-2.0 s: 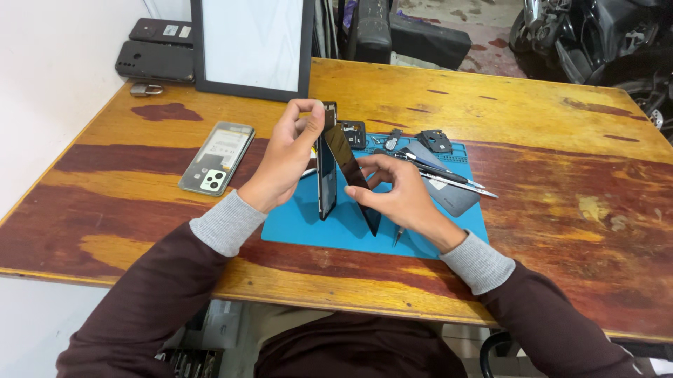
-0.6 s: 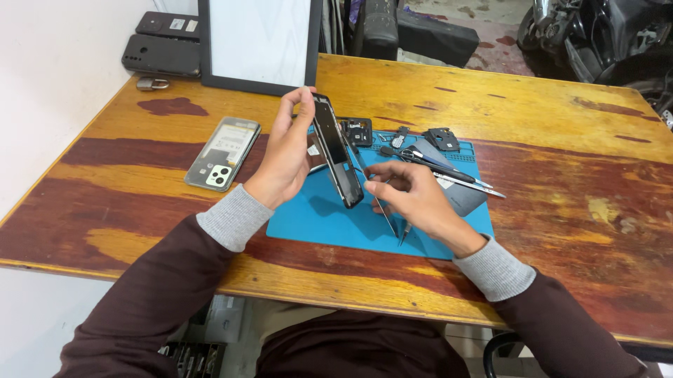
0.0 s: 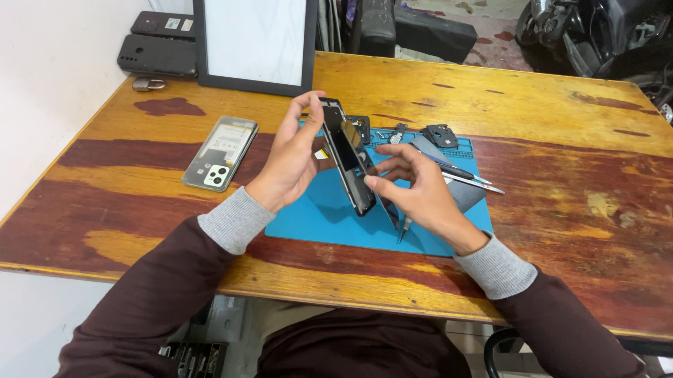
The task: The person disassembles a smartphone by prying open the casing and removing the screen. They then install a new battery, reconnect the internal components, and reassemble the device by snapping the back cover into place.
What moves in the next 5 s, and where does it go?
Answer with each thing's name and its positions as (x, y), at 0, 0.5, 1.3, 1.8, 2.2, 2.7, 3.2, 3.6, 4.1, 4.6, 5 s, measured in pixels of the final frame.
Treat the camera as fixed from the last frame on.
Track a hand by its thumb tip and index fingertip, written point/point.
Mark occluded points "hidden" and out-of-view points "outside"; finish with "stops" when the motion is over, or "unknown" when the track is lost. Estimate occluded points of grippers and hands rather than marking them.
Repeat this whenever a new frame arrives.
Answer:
opened smartphone chassis: (346, 156) (361, 173) (356, 158) (357, 154) (358, 163) (362, 161) (358, 174) (364, 184) (364, 185) (371, 187) (372, 188)
black phone screen panel: (375, 181) (368, 161) (360, 150) (360, 153) hidden hidden hidden hidden hidden hidden hidden
left hand: (313, 101)/(327, 97) (340, 125)/(344, 107) (339, 122)/(344, 98) (338, 121)/(347, 107) (334, 118)/(342, 118) (346, 130)/(349, 116) (355, 142)/(355, 137) (364, 150)/(369, 148) (362, 156)/(371, 148) (351, 220)/(372, 141) (363, 185)/(369, 148)
right hand: (370, 183)/(376, 150) (369, 181)/(379, 143) (361, 196)/(363, 148) (364, 186)/(360, 145) (379, 170)/(374, 150) (385, 161)/(372, 158) (383, 161)/(373, 159) (385, 157)/(380, 160) (388, 157)/(381, 161) (393, 155)/(386, 163) (392, 156)/(386, 163)

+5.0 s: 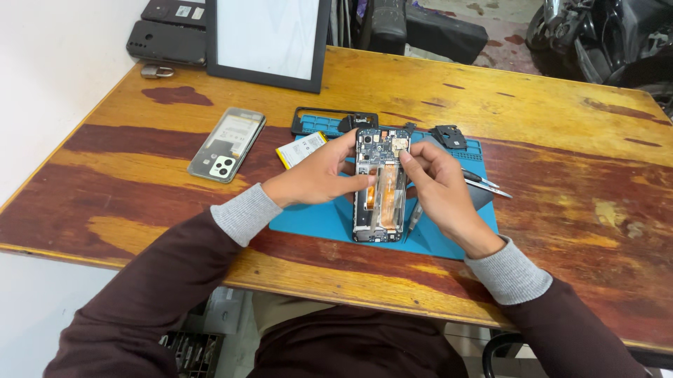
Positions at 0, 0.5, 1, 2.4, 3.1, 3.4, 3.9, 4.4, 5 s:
opened smartphone chassis: (381, 186) (380, 185) (379, 186) (379, 185) (385, 191) (382, 194) (392, 174) (381, 171) (351, 206)
left hand: (372, 183)/(380, 146) (374, 174)/(382, 145) (375, 176)/(384, 146) (372, 148)/(380, 149) (381, 167)/(385, 138) (379, 166)/(383, 132) (385, 178)/(383, 148) (371, 167)/(373, 134) (356, 180)/(372, 176)
right hand: (403, 155)/(396, 162) (407, 177)/(385, 162) (405, 181)/(377, 164) (401, 173)/(385, 151) (407, 153)/(405, 166) (398, 167)/(398, 162) (412, 152)/(411, 149) (392, 169)/(417, 130) (374, 242)/(371, 178)

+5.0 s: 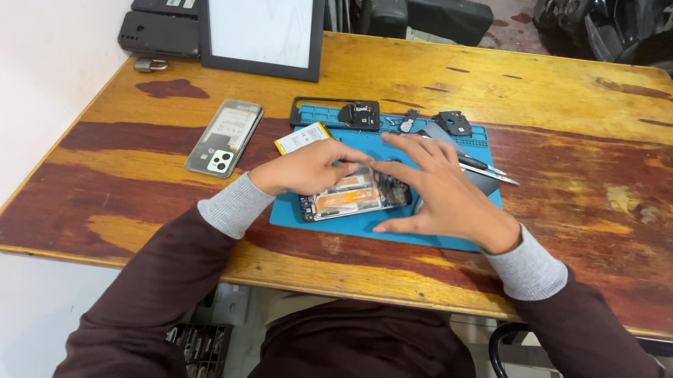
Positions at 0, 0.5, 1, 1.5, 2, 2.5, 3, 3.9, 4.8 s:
white battery with yellow edges: (303, 140) (303, 140) (303, 140) (303, 140) (303, 140) (303, 140) (311, 139) (341, 208) (329, 126)
small black cleaning brush: hidden (429, 145) (429, 145) (429, 145) (429, 145) (429, 145) (429, 145) (429, 145) (442, 156)
left hand: (359, 169)/(376, 163) (361, 180)/(368, 172) (352, 175)/(354, 168) (356, 202)/(346, 185) (365, 215)/(352, 186) (362, 209)/(352, 181) (323, 157)/(301, 126) (322, 236)/(341, 196) (304, 100)/(356, 118)
right hand: (378, 232)/(373, 166) (385, 225)/(386, 177) (383, 224)/(371, 189) (384, 219)/(373, 175) (429, 168)/(430, 145) (455, 166)/(455, 149) (459, 168)/(459, 152) (403, 196)/(397, 187) (463, 168)/(468, 160)

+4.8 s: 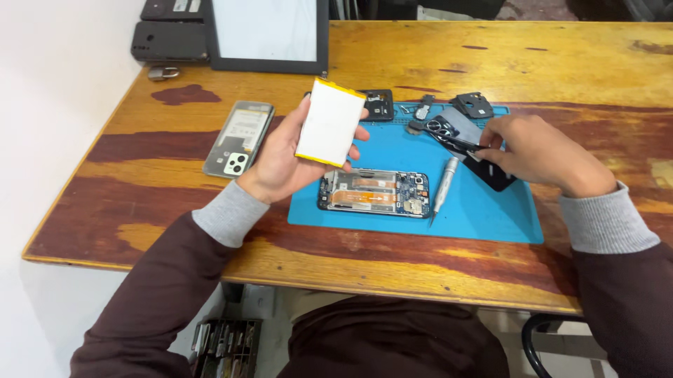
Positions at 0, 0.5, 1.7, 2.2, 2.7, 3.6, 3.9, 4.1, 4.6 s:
white battery with yellow edges: (330, 123) (338, 129) (342, 133) (343, 132) (329, 144) (323, 142) (329, 149) (347, 173) (381, 169)
small black cleaning brush: (459, 141) (389, 150) (416, 138) (405, 168) (414, 135) (391, 173) (462, 121) (420, 149) (420, 149)
left hand: (305, 96)/(361, 109) (304, 98)/(364, 110) (309, 102)/(362, 109) (312, 106)/(362, 113) (321, 106)/(349, 120) (299, 90)/(348, 118) (336, 113)/(329, 128) (354, 122)/(340, 158) (351, 87)/(369, 108)
right hand: (483, 153)/(488, 143) (423, 162)/(410, 147) (435, 159)/(421, 142) (417, 175)/(399, 162) (417, 167)/(401, 152) (406, 184)/(392, 173) (470, 131)/(474, 121) (441, 147)/(450, 114) (391, 202)/(392, 144)

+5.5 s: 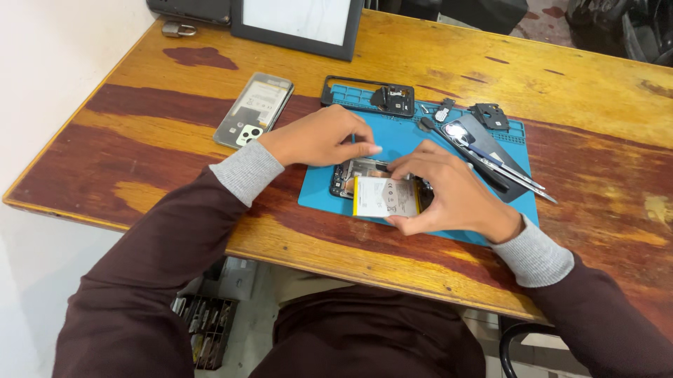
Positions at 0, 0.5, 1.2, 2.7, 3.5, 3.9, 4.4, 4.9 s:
white battery with yellow edges: (386, 197) (385, 198) (379, 177) (379, 183) (375, 184) (371, 186) (378, 188) (387, 187)
left hand: (376, 156)/(369, 152) (367, 159)/(372, 149) (363, 197)/(368, 172) (364, 190)/(381, 167) (369, 196)/(372, 160) (369, 194)/(366, 164) (383, 207)/(399, 193) (391, 214)/(408, 198)
right hand: (395, 225)/(396, 184) (395, 226)/(397, 184) (393, 193)/(397, 175) (412, 218)/(406, 189) (408, 221)/(408, 179) (397, 217)/(403, 178) (424, 232)/(416, 182) (423, 231)/(413, 209)

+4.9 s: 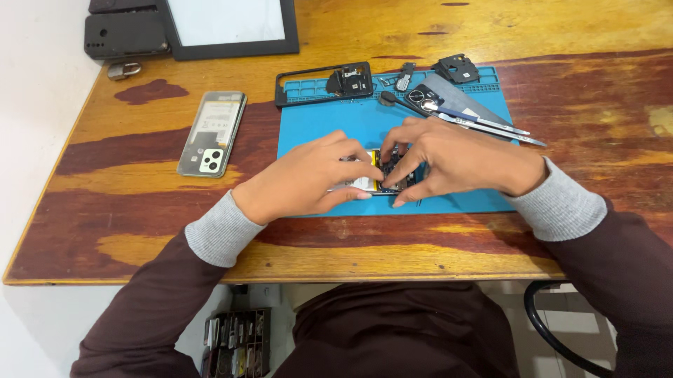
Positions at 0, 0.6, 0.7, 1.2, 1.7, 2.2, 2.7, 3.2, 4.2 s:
right hand: (403, 211)/(388, 190) (412, 196)/(402, 170) (411, 198)/(399, 175) (403, 207)/(389, 189) (401, 212)/(385, 189) (391, 210)/(387, 189) stops

